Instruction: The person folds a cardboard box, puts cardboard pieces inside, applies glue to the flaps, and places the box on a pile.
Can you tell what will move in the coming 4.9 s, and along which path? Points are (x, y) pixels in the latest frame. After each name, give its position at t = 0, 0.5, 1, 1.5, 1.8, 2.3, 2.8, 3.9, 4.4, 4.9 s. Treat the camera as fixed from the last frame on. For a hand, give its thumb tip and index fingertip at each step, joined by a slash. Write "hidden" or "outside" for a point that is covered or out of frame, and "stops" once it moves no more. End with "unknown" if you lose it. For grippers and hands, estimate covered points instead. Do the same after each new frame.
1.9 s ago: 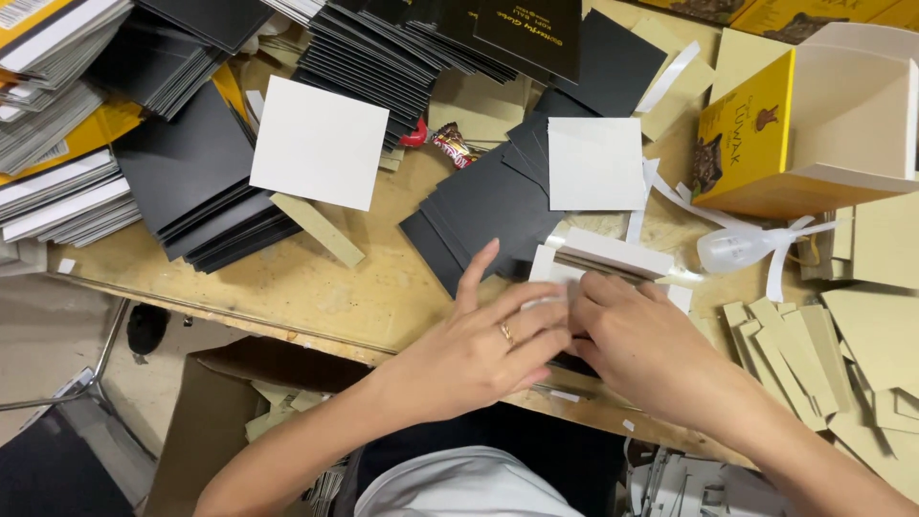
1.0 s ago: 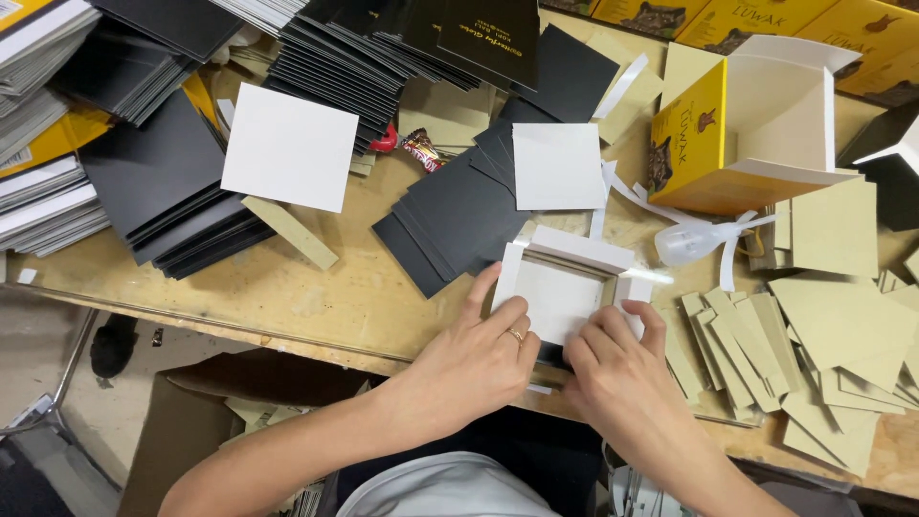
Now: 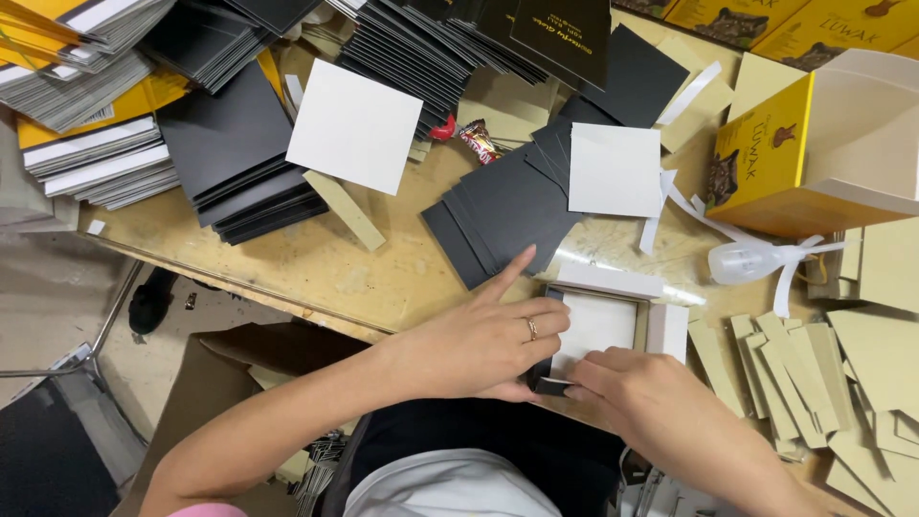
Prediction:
small black cardboard box tray: (603, 333) (602, 333) (601, 335) (599, 338) (602, 346) (571, 357) (564, 343) (568, 349) (567, 364) (572, 338)
left hand: (536, 405)/(536, 345) (549, 410)/(556, 342) (539, 374)/(545, 373) (544, 373)/(545, 359) (512, 371)/(522, 363) (512, 411)/(507, 338) (530, 415)/(508, 376) (517, 380)/(507, 377) (502, 330)/(510, 338) (527, 386)/(520, 363)
right hand: (566, 400)/(588, 401) (568, 374)/(575, 361) (583, 379)/(595, 374) (627, 396)/(620, 389) (601, 447)/(610, 396) (608, 406)/(593, 406) (557, 403)/(587, 407) (609, 400)/(590, 400) (575, 418)/(563, 404) (563, 393)/(561, 379)

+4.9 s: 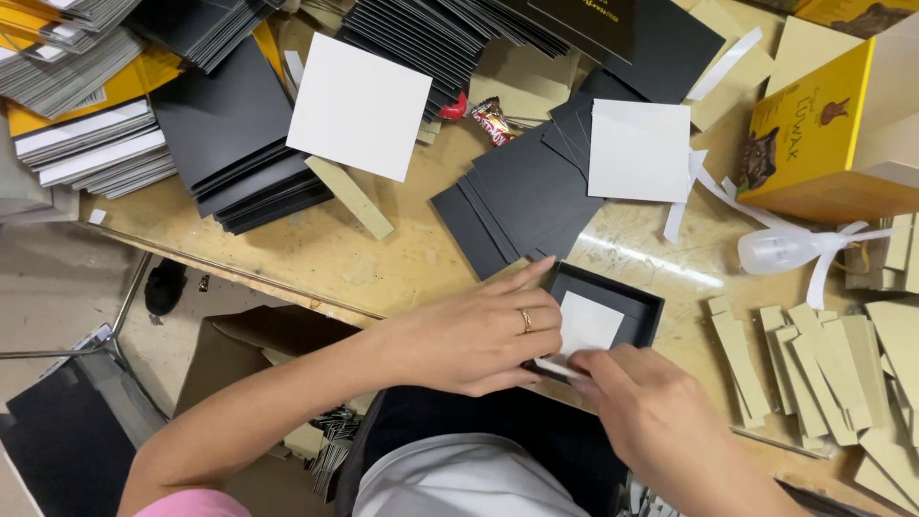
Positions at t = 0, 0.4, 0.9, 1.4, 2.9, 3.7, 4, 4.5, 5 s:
small black cardboard box tray: (593, 329) (594, 331) (595, 331) (594, 334) (594, 336) (617, 330) stops
translucent glue bottle: (777, 251) (777, 251) (777, 251) (777, 251) (819, 301) (699, 400) (686, 388) (686, 384) (713, 407)
left hand: (545, 379)/(539, 355) (544, 379)/(550, 346) (534, 362)/(527, 362) (531, 353)/(526, 360) (534, 382)/(528, 360) (615, 414)/(568, 291) stops
right hand: (582, 385)/(580, 370) (572, 363)/(594, 349) (612, 396)/(609, 393) (624, 406)/(638, 384) (776, 284)/(809, 271) (679, 374)/(687, 373) (666, 358)/(678, 363) (667, 348)/(678, 354) (693, 383)/(700, 377)

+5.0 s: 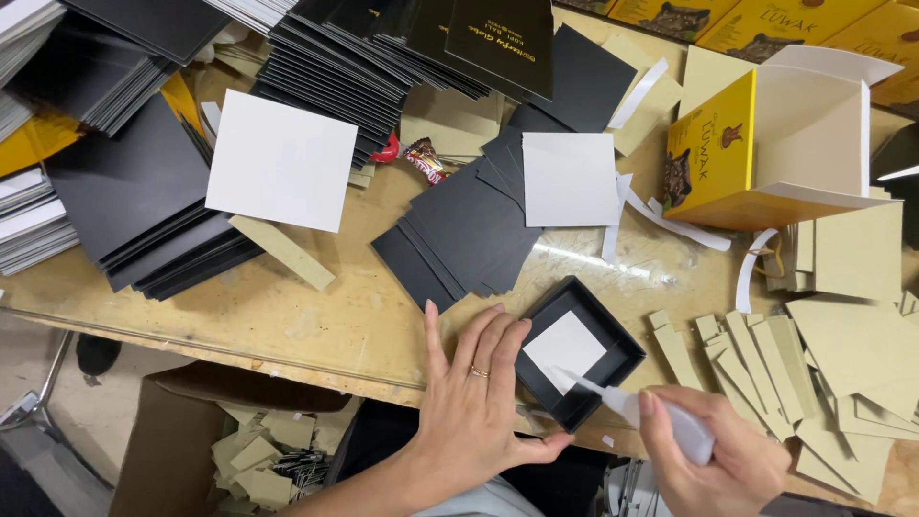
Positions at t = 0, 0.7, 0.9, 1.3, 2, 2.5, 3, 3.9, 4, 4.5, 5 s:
small black cardboard box tray: (573, 355) (573, 353) (569, 356) (568, 362) (568, 362) (568, 362) (568, 362) (568, 362) (568, 362) (560, 375) (554, 369)
translucent glue bottle: (669, 425) (681, 433) (732, 403) (724, 316) (727, 278) stops
square black card with white back: (570, 180) (570, 180) (570, 180) (571, 179) (566, 122) (539, 168) (461, 210) (450, 215) stops
square black liner card: hidden hidden hidden hidden hidden hidden (584, 213) (721, 373) (703, 381) (556, 406) (548, 378)
left hand: (576, 438)/(523, 324) (579, 435)/(525, 326) (575, 442)/(522, 324) (577, 264)/(575, 211) (560, 140)/(569, 134) (500, 170)/(502, 182) (433, 213)/(395, 151) (612, 454)/(494, 337) (605, 439)/(501, 338) (537, 443)/(513, 325) (548, 438)/(512, 321)
right hand: (649, 403)/(655, 395) (656, 411)/(661, 404) (724, 373)/(722, 375) (718, 330)/(720, 306) (713, 297)/(748, 277) (738, 355)/(804, 348) (554, 249)/(578, 185) (717, 394)/(740, 365) (701, 397)/(698, 371) (568, 449)/(531, 391) (522, 431)/(518, 360)

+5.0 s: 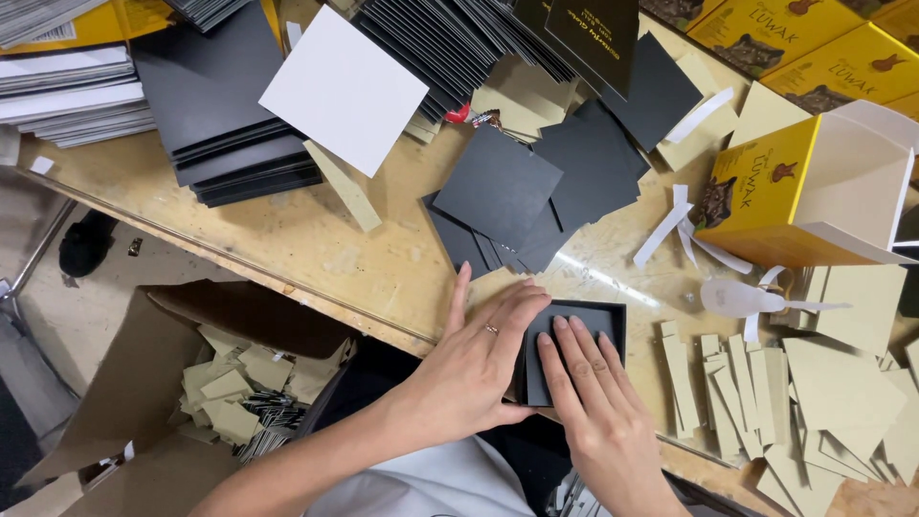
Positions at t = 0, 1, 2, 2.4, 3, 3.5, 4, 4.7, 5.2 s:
small black cardboard box tray: (572, 353) (574, 354) (574, 356) (573, 357) (577, 360) (606, 340) (623, 360) (664, 349) (665, 363)
square black liner card: (569, 359) (573, 358) (573, 360) (574, 356) (577, 360) (611, 343) (627, 373) (672, 358) (673, 374)
left hand: (549, 415)/(545, 301) (537, 418)/(544, 319) (531, 419)/(546, 339) (537, 396)/(534, 387) (525, 396)/(535, 384) (564, 415)/(546, 320) (583, 368)/(674, 284) (618, 258)/(726, 294) (627, 281)/(739, 299)
right hand: (535, 402)/(544, 337) (535, 392)/(543, 332) (551, 417)/(568, 331) (554, 408)/(562, 403) (598, 412)/(612, 403) (589, 393)/(598, 397) (533, 466)/(558, 408) (598, 391)/(644, 302) (638, 398)/(716, 325)

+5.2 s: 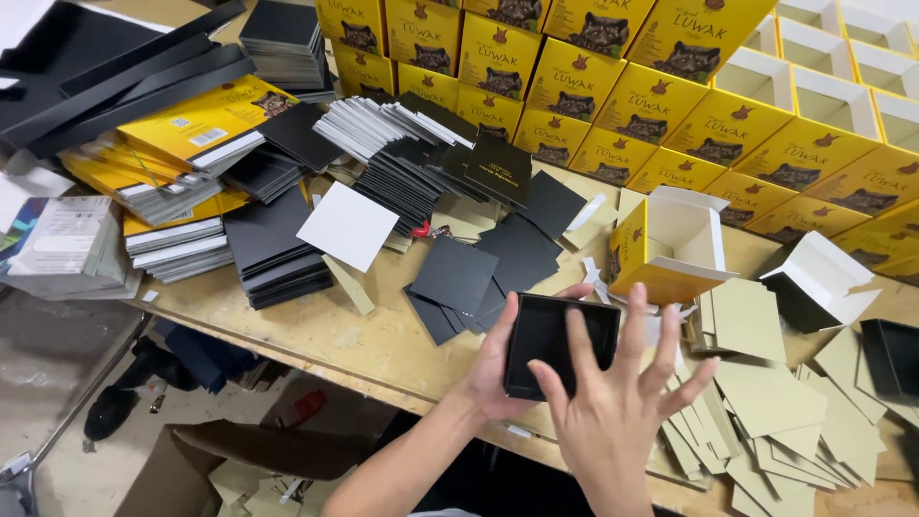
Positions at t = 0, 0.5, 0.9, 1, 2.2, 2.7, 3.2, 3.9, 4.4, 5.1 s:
small black cardboard box tray: (561, 348) (559, 324) (560, 330) (558, 343) hidden hidden hidden hidden hidden hidden
square black liner card: (561, 348) (559, 328) (560, 334) (556, 345) hidden hidden hidden hidden hidden hidden
black box blank with gold lettering and white inside: (497, 168) (497, 168) (497, 168) (497, 168) (506, 162) (540, 74) (580, 287) (558, 312) (575, 310) (543, 353)
left hand: (518, 292)/(595, 297) (509, 283)/(593, 263) (530, 283)/(603, 272) (520, 278)/(590, 274) (524, 205)/(525, 194) (509, 54)/(528, 41) (545, 269)/(564, 249) (511, 229)/(526, 221) (544, 419)/(570, 368) (502, 395)/(523, 395)
right hand: (533, 358)/(578, 311) (506, 387)/(515, 366) (541, 378)/(550, 368) (596, 385)/(597, 395) unknown

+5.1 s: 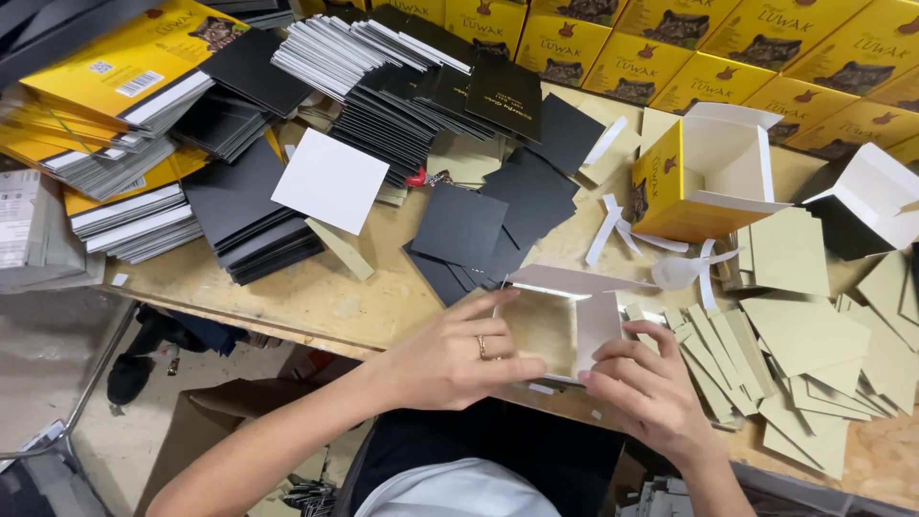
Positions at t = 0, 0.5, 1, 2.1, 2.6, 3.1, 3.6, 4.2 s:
black box blank with gold lettering and white inside: (563, 327) (562, 324) (557, 327) (567, 356) (576, 355) (592, 336) (587, 336) (557, 382)
left hand: (516, 366)/(540, 366) (514, 367)/(504, 379) (555, 395)/(541, 350) (522, 364)/(520, 373) (545, 337)/(562, 328) (556, 384)/(569, 373) (535, 371)/(539, 361) (517, 465)/(539, 309)
right hand: (597, 387)/(583, 373) (569, 373)/(576, 379) (536, 443)/(562, 390) (589, 441)/(578, 377) (613, 403)/(579, 371) (590, 387)/(580, 380) (592, 390)/(577, 375) (612, 373)/(596, 375)

